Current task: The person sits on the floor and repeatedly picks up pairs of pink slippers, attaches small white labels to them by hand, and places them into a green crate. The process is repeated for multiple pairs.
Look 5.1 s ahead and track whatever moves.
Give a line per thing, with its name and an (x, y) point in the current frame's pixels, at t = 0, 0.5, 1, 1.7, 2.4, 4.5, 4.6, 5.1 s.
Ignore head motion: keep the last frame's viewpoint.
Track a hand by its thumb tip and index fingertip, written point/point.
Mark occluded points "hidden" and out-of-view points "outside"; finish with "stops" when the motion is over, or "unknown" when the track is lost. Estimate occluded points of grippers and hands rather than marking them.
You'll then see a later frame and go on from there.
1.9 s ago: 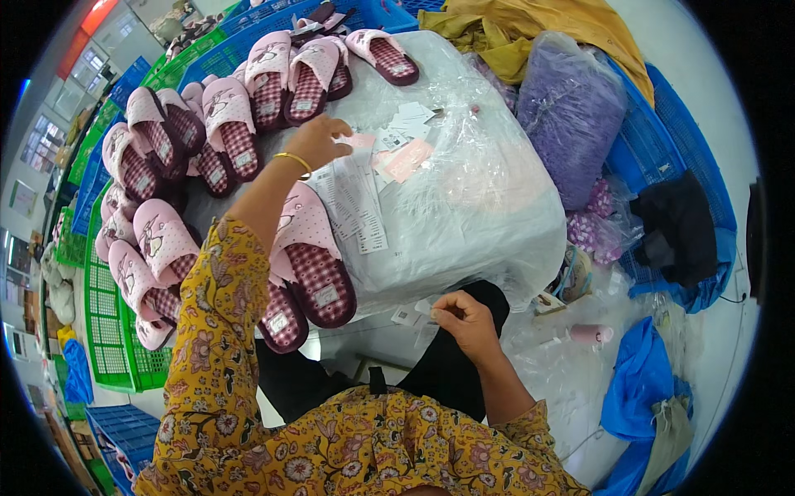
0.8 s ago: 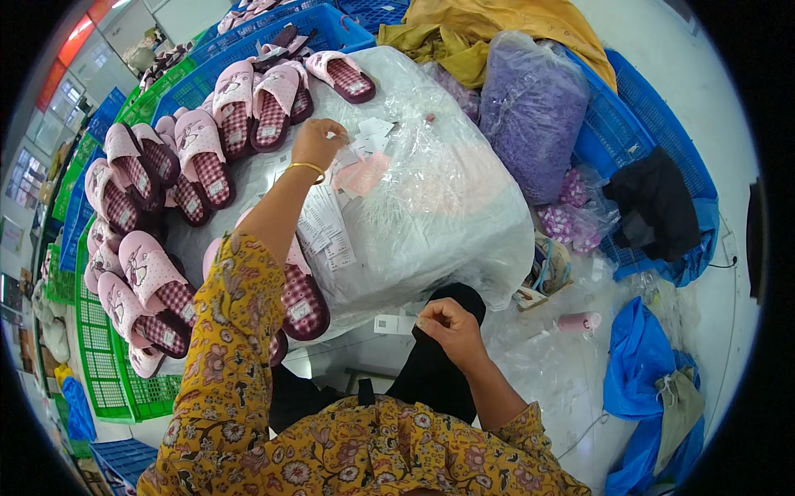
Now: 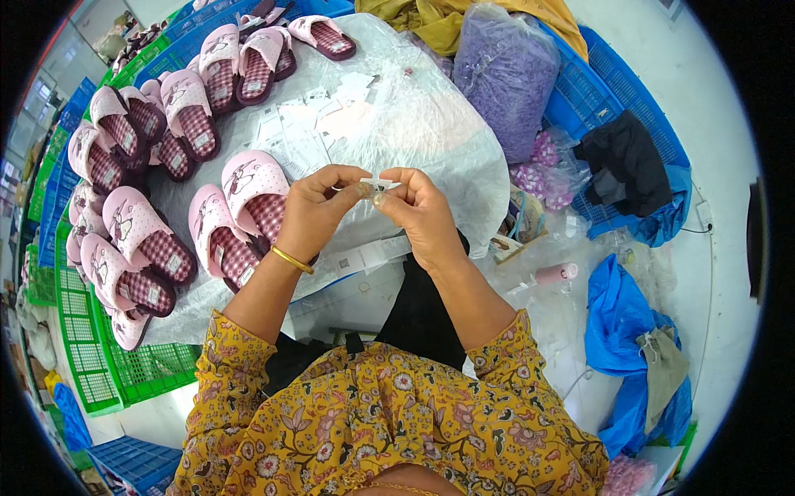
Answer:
pair of pink slippers: (245, 217) (245, 217) (245, 217) (245, 217) (245, 217) (248, 239) (246, 240) (242, 229)
bunch of tags on a string: (370, 255) (359, 279) (355, 269) (385, 280) (356, 305) (314, 278) (312, 278) (306, 292)
small white label: (379, 184) (366, 224) (354, 219) (361, 271) (331, 271) hidden hidden hidden
left hand: (364, 189)/(367, 181) (365, 219)/(364, 221) (344, 213)/(346, 210) (362, 284)/(369, 242) (348, 290)/(343, 257) (244, 212)/(242, 206) (243, 213)/(240, 207) (240, 242)/(242, 227)
right hand: (379, 200)/(381, 180) (373, 237)/(375, 227) (367, 229)/(365, 226) (356, 188)/(341, 183) (331, 152)/(326, 147) (261, 217)/(259, 211) (259, 217)/(258, 212) (258, 242)/(256, 223)

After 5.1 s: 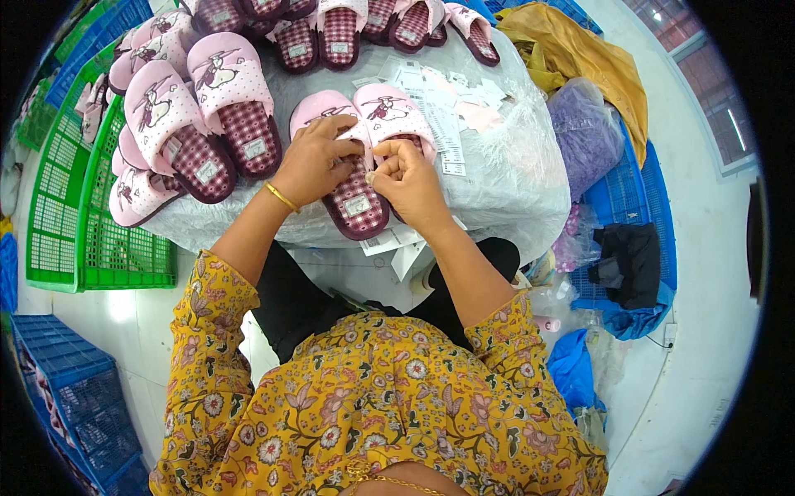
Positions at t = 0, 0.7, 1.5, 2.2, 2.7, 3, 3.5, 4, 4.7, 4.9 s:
bunch of tags on a string: (397, 246) (394, 245) (394, 246) (389, 239) (389, 247) (435, 233) (434, 216) (443, 206) (437, 198) (430, 199)
left hand: (347, 165)/(359, 152) (352, 168)/(363, 152) (351, 167)/(361, 151) (348, 145)/(353, 141) (347, 146)/(348, 140) (348, 151)/(351, 147) (348, 148)/(347, 143) (352, 150)/(351, 144) (351, 157)/(350, 150) (361, 164)/(362, 158)
right hand: (373, 175)/(378, 157) (376, 172)/(385, 155) (373, 174)/(384, 158) (383, 190)/(390, 173) (417, 243)/(420, 230) (448, 212)/(449, 201) (476, 200)/(480, 178) (454, 215)/(460, 204) (447, 186)/(450, 188) (447, 186)/(452, 185)

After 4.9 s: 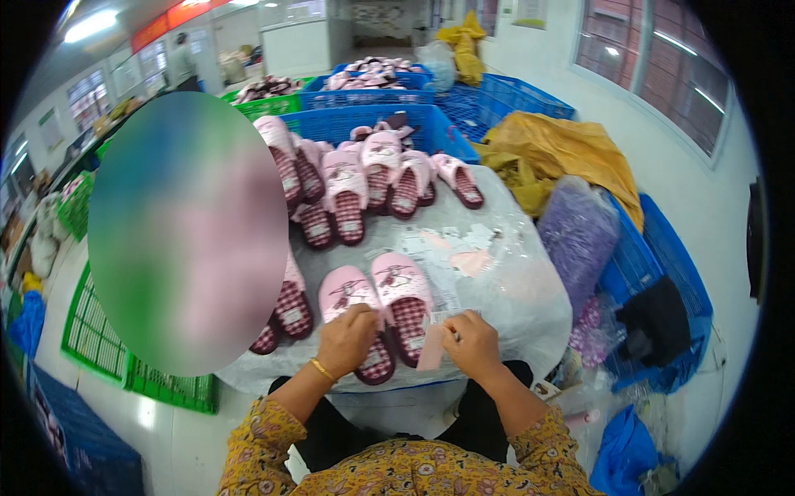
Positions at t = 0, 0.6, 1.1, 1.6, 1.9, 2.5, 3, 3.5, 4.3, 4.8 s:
pair of pink slippers: (376, 312) (374, 307) (374, 307) (374, 307) (374, 307) (375, 311) (381, 88) hidden hidden hidden
pair of pink slippers: (280, 310) (280, 310) (280, 310) (280, 310) (280, 310) (280, 310) (280, 310) (280, 310) (298, 295) (344, 306)
bunch of tags on a string: (432, 343) (406, 334) (405, 336) (408, 331) (412, 327) (426, 202) (431, 110) hidden hidden hidden
left hand: (374, 324)/(373, 321) (387, 318)/(393, 315) (388, 319)/(388, 315) (388, 321)/(389, 317) (390, 327)/(389, 325) (325, 319)/(323, 311) (336, 328)/(329, 317) (340, 325)/(332, 316) (272, 322)/(253, 306) (301, 319)/(287, 304)
right hand: (445, 330)/(449, 329) (405, 307)/(404, 312) (401, 314)/(398, 317) (397, 322)/(399, 322) (403, 328)/(407, 327) (387, 306)/(388, 297) (395, 84)/(411, 67) (306, 271)/(306, 258) (313, 306)/(312, 282) (407, 282)/(408, 270)

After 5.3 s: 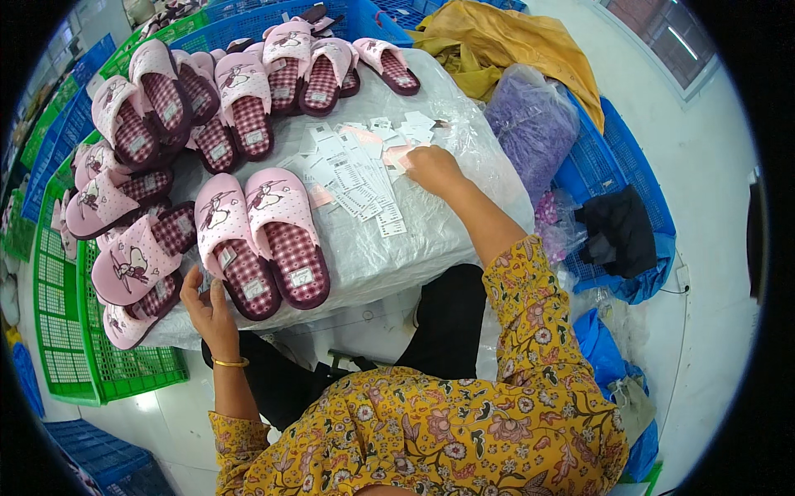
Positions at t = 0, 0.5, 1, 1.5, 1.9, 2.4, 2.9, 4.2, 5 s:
pink and white hang tag: hidden hidden hidden (368, 171) (420, 164) (426, 183) (434, 189) (421, 263) (427, 271)
left hand: (214, 283)/(197, 268) (214, 279)/(196, 263) (342, 204)/(334, 171) (357, 162)/(359, 163) (429, 136)/(434, 143) (430, 162)/(431, 164) (435, 159)/(437, 162) (413, 265)/(413, 258) (411, 277)/(413, 267)
right hand: (410, 176)/(412, 161) (412, 168)/(410, 163) (395, 165)/(404, 161) (411, 163)/(412, 159) (391, 230)/(391, 226) (379, 311)/(380, 305) (457, 269)/(457, 263) (428, 275)/(435, 249) (432, 278)/(430, 261)

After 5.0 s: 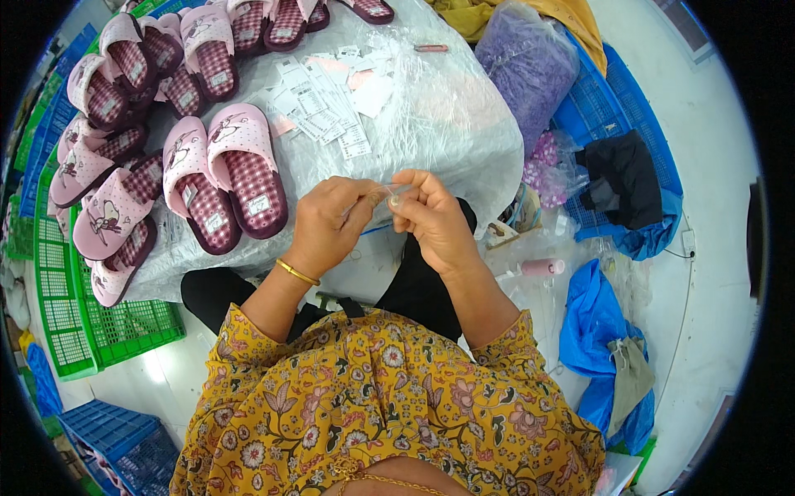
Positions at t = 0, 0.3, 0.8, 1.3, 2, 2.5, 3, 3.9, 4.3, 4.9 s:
pink and white hang tag: (390, 192) (375, 200) (378, 195) (365, 226) (385, 243) hidden hidden (371, 227) (375, 241) (376, 243)
long white QR code label: hidden hidden hidden hidden hidden (293, 73) (296, 80) (366, 178) (362, 217) (356, 215)
left hand: (372, 199)/(374, 188) (367, 195)/(368, 189) (373, 197)/(373, 189) (369, 205)/(374, 207) (337, 138)/(327, 121) (307, 86)/(273, 84) (290, 86)/(278, 83) (357, 207)/(355, 205) (369, 226)/(358, 221) (349, 202)/(347, 204)
right hand: (395, 200)/(395, 182) (392, 198)/(395, 192) (390, 200)/(391, 195) (384, 215)/(385, 206) (389, 211)/(392, 203) (404, 212)/(404, 207) (404, 213)/(405, 210) (381, 187)/(387, 180) (377, 215)/(382, 206) (379, 216)/(383, 198)

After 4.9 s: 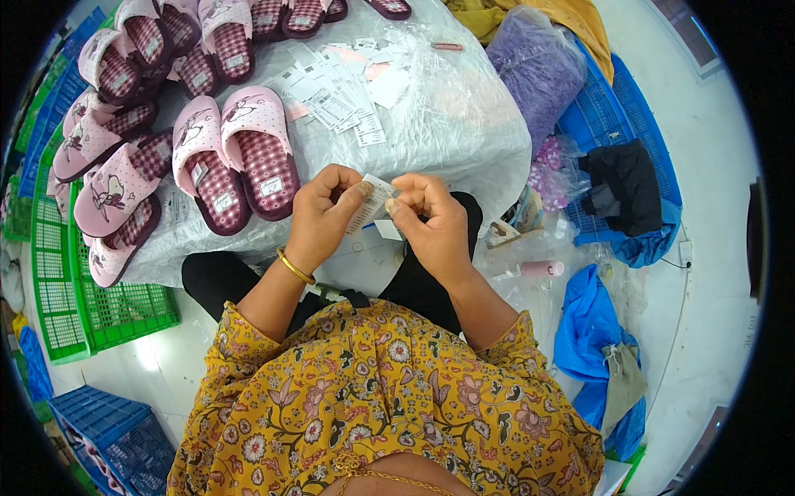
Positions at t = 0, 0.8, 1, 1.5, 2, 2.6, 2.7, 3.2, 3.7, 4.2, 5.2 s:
pink and white hang tag: (389, 229) (384, 237) (388, 240) (398, 226) (402, 212) (397, 210) (398, 212) (399, 217) (378, 227) (371, 207) (368, 224)
long white QR code label: (370, 201) (378, 218) (367, 238) (378, 213) (385, 215) (382, 213) (379, 216) (379, 223) (360, 240) (335, 214) (345, 226)
small white label: hidden hidden hidden hidden hidden hidden hidden (291, 77) (313, 61) (338, 145) (353, 181)
left hand: (364, 188)/(361, 190) (371, 205)/(372, 207) (370, 203)/(364, 205) (358, 103)/(355, 96) (341, 64)/(342, 56) (303, 59)/(279, 64) (305, 60)/(283, 65) (287, 69)/(281, 69) (302, 49)/(299, 46) (331, 141)/(327, 139) (336, 188)/(336, 177)
right hand: (394, 203)/(399, 185) (385, 217)/(386, 205) (387, 221)/(391, 213) (391, 199)/(392, 192) (416, 206)/(416, 203) (407, 209)/(408, 206) (408, 211)/(411, 207) (412, 218)/(414, 215) (396, 210)/(399, 205) (356, 153)/(363, 128) (363, 183)/(363, 171)

